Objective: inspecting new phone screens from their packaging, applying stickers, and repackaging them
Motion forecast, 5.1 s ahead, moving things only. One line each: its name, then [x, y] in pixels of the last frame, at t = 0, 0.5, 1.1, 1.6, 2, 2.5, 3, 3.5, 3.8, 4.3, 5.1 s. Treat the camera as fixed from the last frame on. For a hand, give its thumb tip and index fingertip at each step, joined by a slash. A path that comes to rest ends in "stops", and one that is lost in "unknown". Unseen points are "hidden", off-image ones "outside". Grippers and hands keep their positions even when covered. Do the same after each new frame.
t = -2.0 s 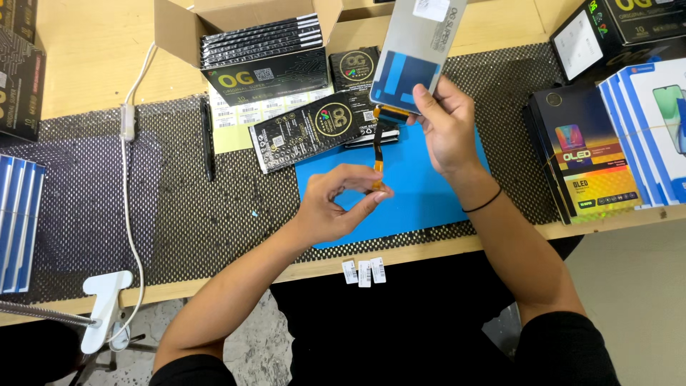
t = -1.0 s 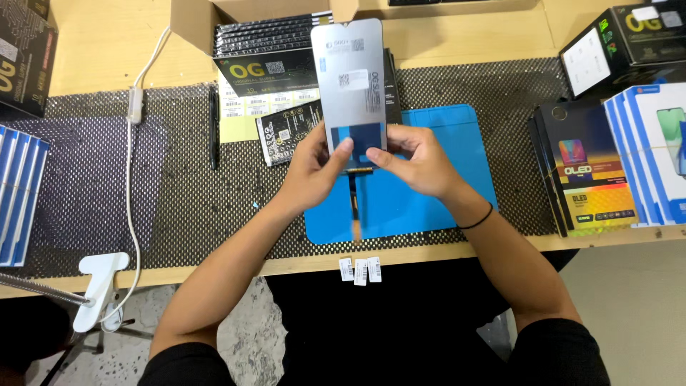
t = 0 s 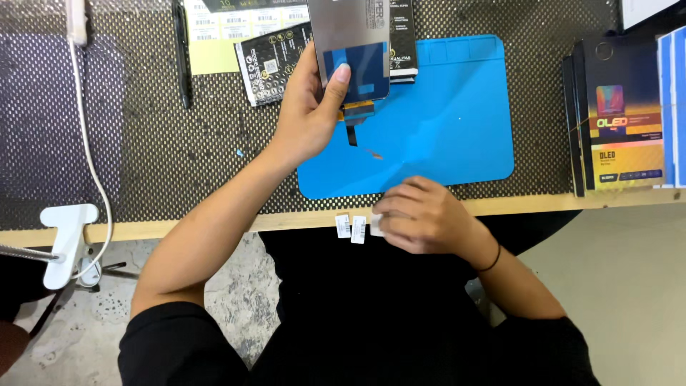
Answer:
phone screen with orange flex cable: [352, 38] [381, 29] [390, 37] [400, 58] [412, 35] outside outside outside outside outside outside
black OG screen sleeve: [273, 64] [273, 64] [273, 64] [273, 64] [273, 64] [327, 57] [343, 57] [343, 58] [341, 56] [329, 62] [327, 62]
small white barcode sticker: [376, 225] [403, 80] [385, 46] [390, 67] [404, 41] outside outside outside outside outside outside
left hand: [343, 69]/[348, 36] [358, 91]/[365, 74] [367, 93]/[373, 86] [378, 109]/[378, 104] [368, 88]/[374, 87] [357, 87]/[323, 0] [373, 89]/[342, 13] [376, 98]/outside [378, 97]/outside [374, 98]/outside [371, 92]/outside
right hand: [376, 227]/[384, 228] [386, 116]/[397, 86] [387, 42]/outside [367, 72]/[421, 13] [422, 37]/outside outside outside outside outside outside outside

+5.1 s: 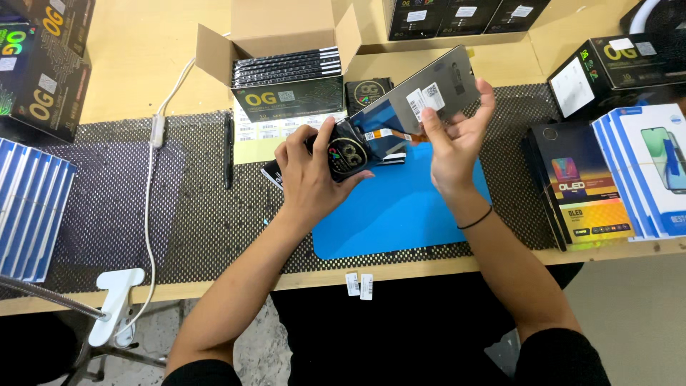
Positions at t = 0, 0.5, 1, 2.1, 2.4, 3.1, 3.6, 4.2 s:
phone screen with orange flex cable: [416, 101] [398, 111] [399, 114] [399, 124] [389, 131] hidden hidden hidden
black OG screen sleeve: [334, 155] [338, 153] [340, 154] [347, 157] [343, 156] [355, 151] [348, 158] [290, 42]
small white barcode sticker: [417, 104] [386, 119] [388, 119] [385, 134] [378, 142] hidden hidden hidden
left hand: [370, 173]/[330, 116] [373, 172]/[330, 114] [375, 175]/[336, 116] [379, 188]/[338, 115] [376, 175]/[332, 117] [349, 157]/[336, 118] [333, 175]/[342, 150] [272, 64]/[271, 45]
right hand: [432, 110]/[481, 81] [384, 141]/[449, 83] [404, 121]/[407, 113] [408, 130]/[438, 100] [397, 134]/[415, 112] [380, 150]/[386, 131] [376, 146]/[387, 114] [399, 131]/[390, 122]

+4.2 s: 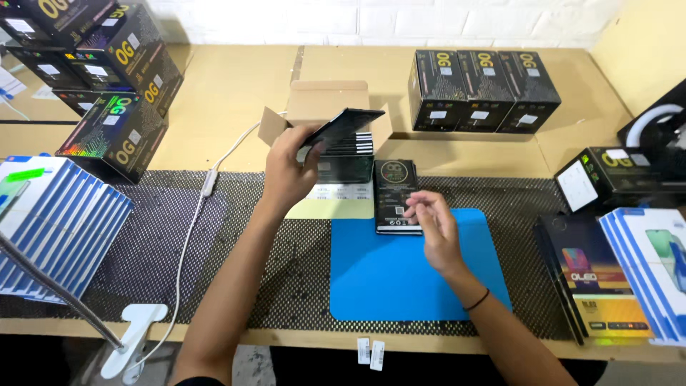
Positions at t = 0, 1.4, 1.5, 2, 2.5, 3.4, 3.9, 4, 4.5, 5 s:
black OG screen sleeve: [341, 129] [340, 112] [342, 116] [346, 141] [343, 145] hidden hidden hidden hidden hidden
black OG screen sleeve: [396, 195] [396, 195] [396, 195] [396, 195] [396, 195] [394, 194] [390, 185] [383, 187] [352, 195] [378, 205]
left hand: [323, 143]/[326, 129] [308, 116]/[318, 105] [317, 122]/[324, 112] [333, 140]/[340, 123] [348, 162]/[336, 142] [378, 239]/[379, 221] [383, 239]/[369, 189] [378, 233]/[359, 184] [376, 235]/[325, 176] [371, 232]/[386, 196]
right hand: [420, 206]/[413, 198] [440, 206]/[418, 213] [441, 207]/[417, 214] [452, 200]/[428, 207] [427, 202]/[416, 207] [409, 215]/[413, 195] [416, 209]/[424, 179] [406, 215]/[415, 183] [369, 267]/[370, 235] [411, 213]/[411, 205]

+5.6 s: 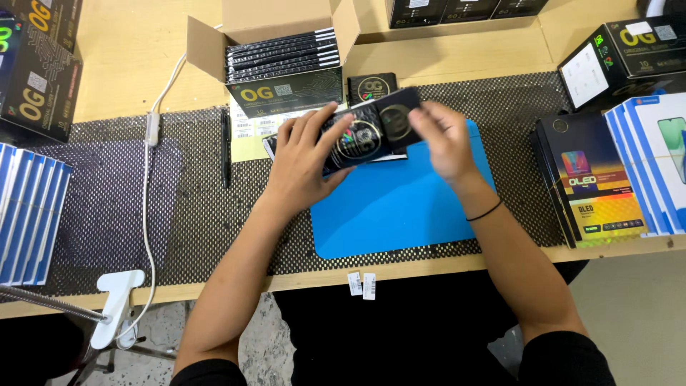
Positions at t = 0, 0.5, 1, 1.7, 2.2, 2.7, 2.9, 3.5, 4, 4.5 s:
black OG screen sleeve: [332, 144] [309, 148] [272, 161] stops
black phone screen: [397, 120] [445, 102] [400, 147] [402, 144] [395, 134] [329, 85] [317, 76] [325, 73] [340, 78] [339, 79]
clear printed protective film: [397, 120] [445, 102] [400, 147] [402, 144] [395, 134] [353, 132] [364, 130] [383, 127] [389, 134] [388, 136]
left hand: [348, 167]/[353, 114] [330, 179]/[330, 120] [382, 195]/[392, 180] [382, 194]/[393, 161] [378, 180]/[382, 161] [343, 153]/[336, 127] [334, 142]/[323, 115] [336, 144]/[318, 101] [341, 148]/[333, 112] [341, 148]/[335, 114]
right hand: [407, 109]/[402, 122] [504, 73]/[488, 84] [424, 108]/[416, 117] [440, 98]/[439, 91] [420, 107]/[417, 109] [386, 148]/[386, 150] [413, 135]/[413, 136] [454, 113]/[455, 114] [456, 117]/[455, 117] [452, 119]/[450, 118]

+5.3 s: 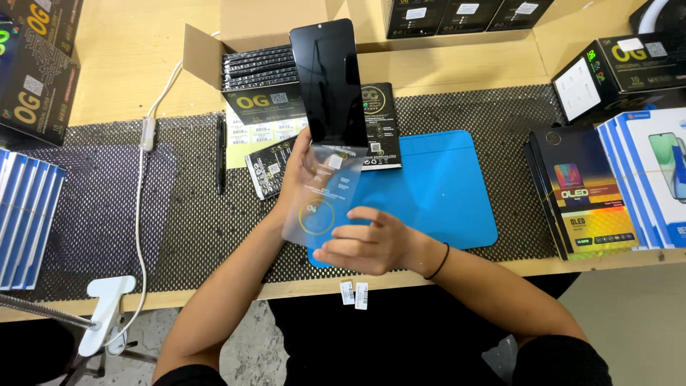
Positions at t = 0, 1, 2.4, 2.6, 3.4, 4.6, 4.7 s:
black phone screen: [330, 88] [354, 103] [393, 146] [392, 146] [361, 118] [394, 144] [395, 145]
clear printed protective film: [325, 196] [337, 198] [393, 146] [392, 146] [361, 118] [394, 144] [395, 145]
left hand: [343, 164]/[329, 121] [349, 173]/[342, 129] [362, 188]/[374, 164] [361, 188]/[374, 164] [350, 169]/[352, 134] [362, 191]/[379, 156] [365, 192]/[382, 155]
right hand: [321, 250]/[318, 256] [334, 243]/[340, 250] [443, 109]/[441, 106] [443, 108]/[442, 104] [364, 174]/[352, 171] [425, 115]/[416, 101] [429, 113]/[419, 99]

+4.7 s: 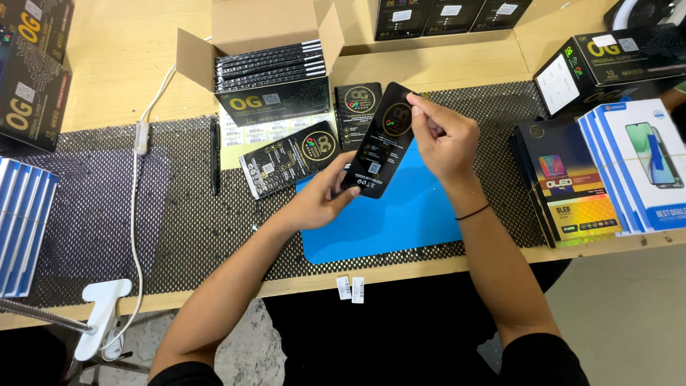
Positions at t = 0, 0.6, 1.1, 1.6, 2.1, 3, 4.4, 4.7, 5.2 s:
black phone screen: [386, 139] [382, 137] [372, 138] [368, 125] [372, 131] [378, 136] [342, 115] [376, 136] [367, 133]
clear printed protective film: [386, 139] [382, 137] [368, 140] [369, 149] [383, 142] [384, 141] [342, 115] [376, 136] [366, 144]
left hand: [358, 187]/[373, 150] [351, 183]/[363, 148] [352, 172]/[353, 154] [349, 167]/[350, 148] [357, 175]/[356, 150] [358, 178]/[362, 152] [337, 156]/[331, 131] [356, 174]/[358, 149] [349, 169]/[352, 148]
right hand: [417, 108]/[407, 94] [429, 99]/[426, 91] [401, 118]/[401, 120] [417, 126]/[418, 129] [437, 111]/[434, 114] [436, 102]/[434, 107] [369, 149]/[364, 141] [423, 102]/[419, 96] [411, 118]/[409, 116]

